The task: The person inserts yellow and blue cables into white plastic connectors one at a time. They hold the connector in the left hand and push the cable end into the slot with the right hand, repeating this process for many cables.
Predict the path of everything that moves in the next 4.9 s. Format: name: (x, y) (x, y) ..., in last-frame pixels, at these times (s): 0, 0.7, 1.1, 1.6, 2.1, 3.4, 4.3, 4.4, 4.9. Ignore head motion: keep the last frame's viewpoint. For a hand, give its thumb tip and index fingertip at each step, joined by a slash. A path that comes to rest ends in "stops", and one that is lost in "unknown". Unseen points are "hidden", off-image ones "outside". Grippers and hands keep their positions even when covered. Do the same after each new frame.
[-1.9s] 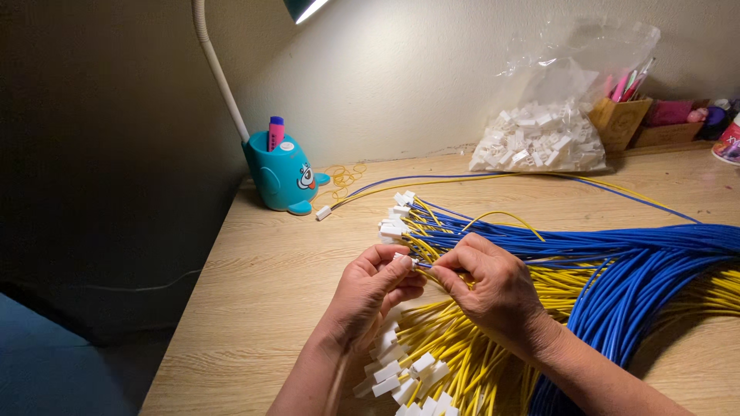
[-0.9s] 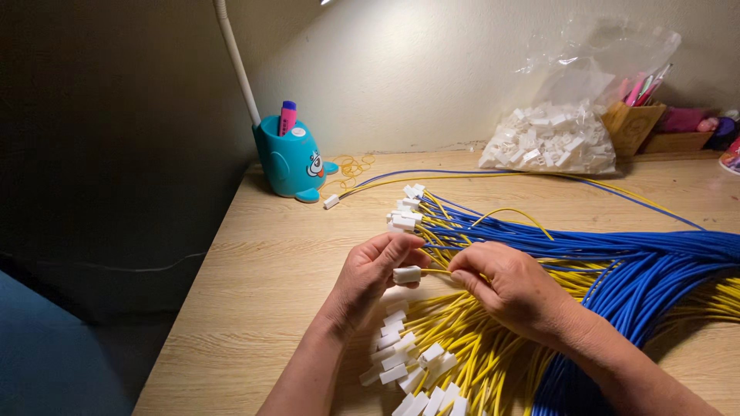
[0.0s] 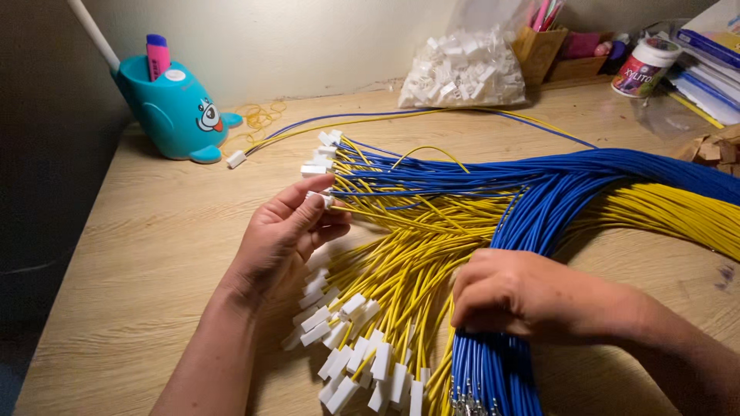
blue cable: hidden (475, 329) (359, 183) (358, 200) (362, 198) (354, 204) (354, 205) (353, 205) (367, 203)
left hand: (320, 201)/(334, 179) (316, 194)/(320, 184) (317, 191)/(325, 184) (317, 193)/(320, 186) (317, 193)/(319, 191) (328, 194)/(329, 194) (333, 197)/(332, 193) (334, 199)/(334, 193) (319, 196)/(318, 187)
right hand: (458, 325)/(460, 330) (487, 337)/(489, 344) (375, 182)/(369, 180) (374, 205)/(376, 203) (379, 199)/(384, 200) (368, 209)/(373, 210) (366, 209)/(372, 213) (366, 210)/(372, 215) (334, 247)/(325, 248)

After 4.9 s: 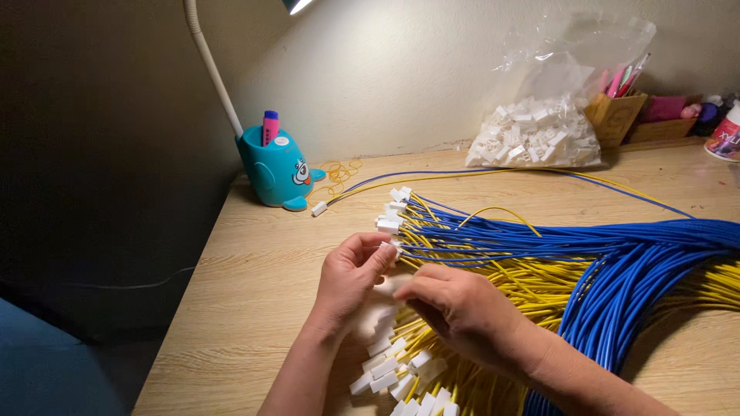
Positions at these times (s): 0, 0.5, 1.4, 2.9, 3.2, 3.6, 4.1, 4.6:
blue cable: hidden hidden hidden hidden hidden (562, 327) (445, 253) (449, 251)
left hand: (392, 249)/(392, 240) (404, 249)/(411, 243) (408, 257)/(410, 237) (402, 249)/(403, 233) (403, 249)/(405, 231) (410, 252)/(410, 235) (403, 248)/(402, 235) (404, 251)/(403, 238)
right hand: (407, 300)/(398, 300) (448, 320)/(451, 324) (466, 266)/(466, 276) (552, 412)/(543, 400) (554, 396)/(581, 413) (575, 315)/(561, 314) (465, 258)/(463, 256) (470, 256)/(467, 252)

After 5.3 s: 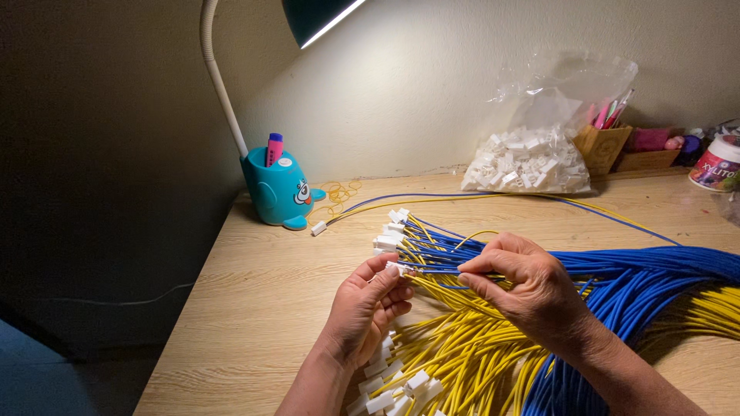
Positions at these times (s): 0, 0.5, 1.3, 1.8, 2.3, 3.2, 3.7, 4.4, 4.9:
yellow cable with white connector: (421, 282) (415, 279) (424, 282) (425, 283) (427, 287) (406, 272) hidden hidden hidden
blue cable: (444, 272) (442, 274) (435, 277) (432, 278) (432, 281) (430, 269) hidden hidden hidden
yellow cable with white connector: hidden hidden hidden hidden hidden hidden hidden (417, 261) (432, 287)
left hand: (397, 270)/(396, 258) (395, 270)/(394, 256) (404, 274)/(406, 262) (406, 274)/(404, 260) (413, 279)/(411, 266) (391, 266)/(391, 266) (397, 274)/(399, 272) (350, 250)/(387, 255) (392, 278)/(391, 266)
right hand: (464, 279)/(462, 275) (462, 280)/(462, 279) (446, 286)/(447, 273) (441, 280)/(447, 287) (441, 284)/(446, 292) (419, 333)/(421, 332) (442, 370)/(437, 367) (459, 270)/(453, 269) (520, 335)/(511, 331)

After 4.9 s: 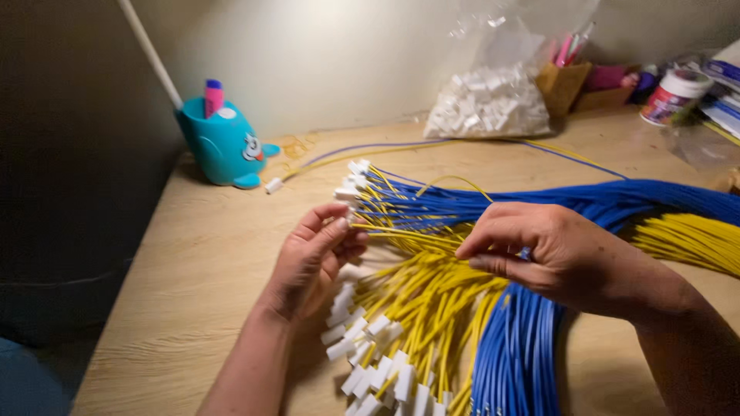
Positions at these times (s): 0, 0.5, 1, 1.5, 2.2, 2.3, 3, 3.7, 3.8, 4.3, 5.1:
yellow cable with white connector: (387, 230) (391, 236) (382, 227) (384, 227) (383, 231) (384, 232) (385, 232) (403, 248) (403, 247) (368, 221) hidden
blue cable: hidden hidden hidden (508, 280) (395, 211) (397, 215) (400, 223) (397, 234) (396, 233) (379, 229) hidden
left hand: (344, 224)/(344, 212) (362, 233)/(367, 211) (358, 223)/(357, 209) (359, 225)/(359, 210) (360, 223)/(358, 209) (357, 224)/(357, 209) (358, 225)/(361, 211) (383, 240)/(386, 232) (383, 238)/(386, 232) (341, 215)/(330, 208) (356, 237)/(365, 231)
right hand: (472, 267)/(464, 264) (497, 352)/(495, 358) (503, 338)/(519, 347) (509, 278)/(513, 275) (415, 214)/(421, 217) (419, 217)/(424, 222) (420, 225)/(426, 223) (398, 240)/(404, 240) (399, 240)/(403, 242) (380, 276)/(363, 267) (383, 264)/(388, 263)

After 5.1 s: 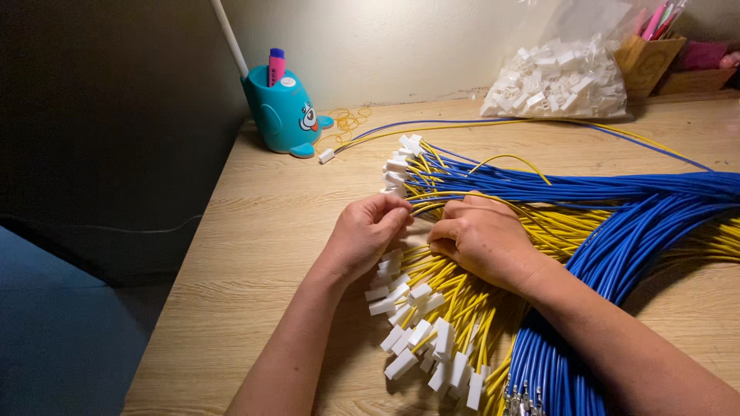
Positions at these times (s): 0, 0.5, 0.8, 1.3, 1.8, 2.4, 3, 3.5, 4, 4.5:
yellow cable with white connector: hidden (420, 228) (422, 224) (424, 224) (424, 215) (426, 211) (430, 211) (430, 216) stops
blue cable: hidden hidden hidden hidden hidden (513, 230) (447, 203) (445, 210) (444, 209) (435, 210)
left hand: (407, 215)/(416, 210) (405, 215)/(405, 218) (401, 221)/(402, 216) (399, 210)/(401, 225) (394, 201)/(407, 208) (405, 197)/(411, 198) (406, 212)/(410, 202) (409, 218)/(414, 206) (408, 216)/(415, 203) (415, 219)/(423, 210)
right hand: (431, 244)/(436, 244) (434, 229)/(436, 230) (563, 214)/(547, 202) (575, 338)/(553, 345) (526, 331)/(524, 320) (536, 235)/(518, 231) (460, 205)/(458, 204) (460, 210)/(455, 207) (460, 211)/(456, 205) (445, 212)/(443, 211)

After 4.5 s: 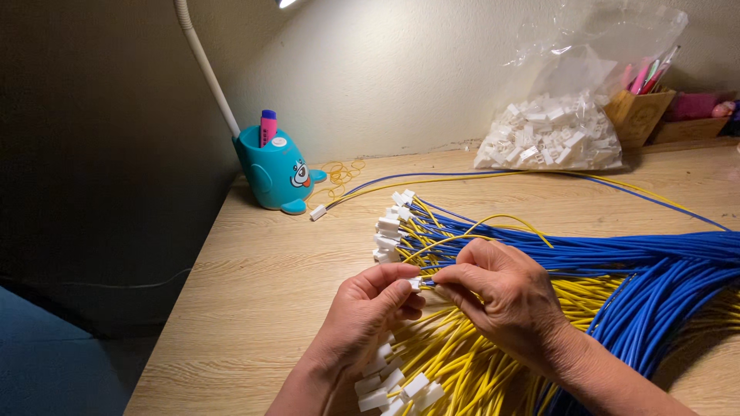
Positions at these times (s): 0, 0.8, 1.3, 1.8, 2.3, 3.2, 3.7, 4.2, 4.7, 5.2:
yellow cable with white connector: (427, 288) (426, 290) (422, 272) (421, 266) (421, 266) hidden hidden hidden hidden hidden
blue cable: (430, 278) (429, 281) (438, 265) (435, 260) hidden hidden hidden hidden hidden hidden
blue cable: hidden hidden hidden hidden hidden (444, 258) (441, 264) (443, 266) (438, 275) (432, 283)
left hand: (410, 285)/(419, 274) (417, 287)/(424, 278) (404, 279)/(401, 266) (377, 258)/(393, 286) (386, 275)/(389, 269) (393, 270)/(395, 259) (393, 269)/(395, 260) (392, 267)/(393, 263) (402, 270)/(400, 266) (413, 282)/(408, 276)
right hand: (441, 282)/(439, 281) (432, 283)/(438, 285) (422, 320)/(423, 316) (438, 290)/(441, 293) (494, 323)/(491, 320) (462, 265)/(460, 262) (459, 268)/(461, 270) (464, 269)/(465, 266) (452, 276)/(452, 271) (431, 286)/(442, 288)

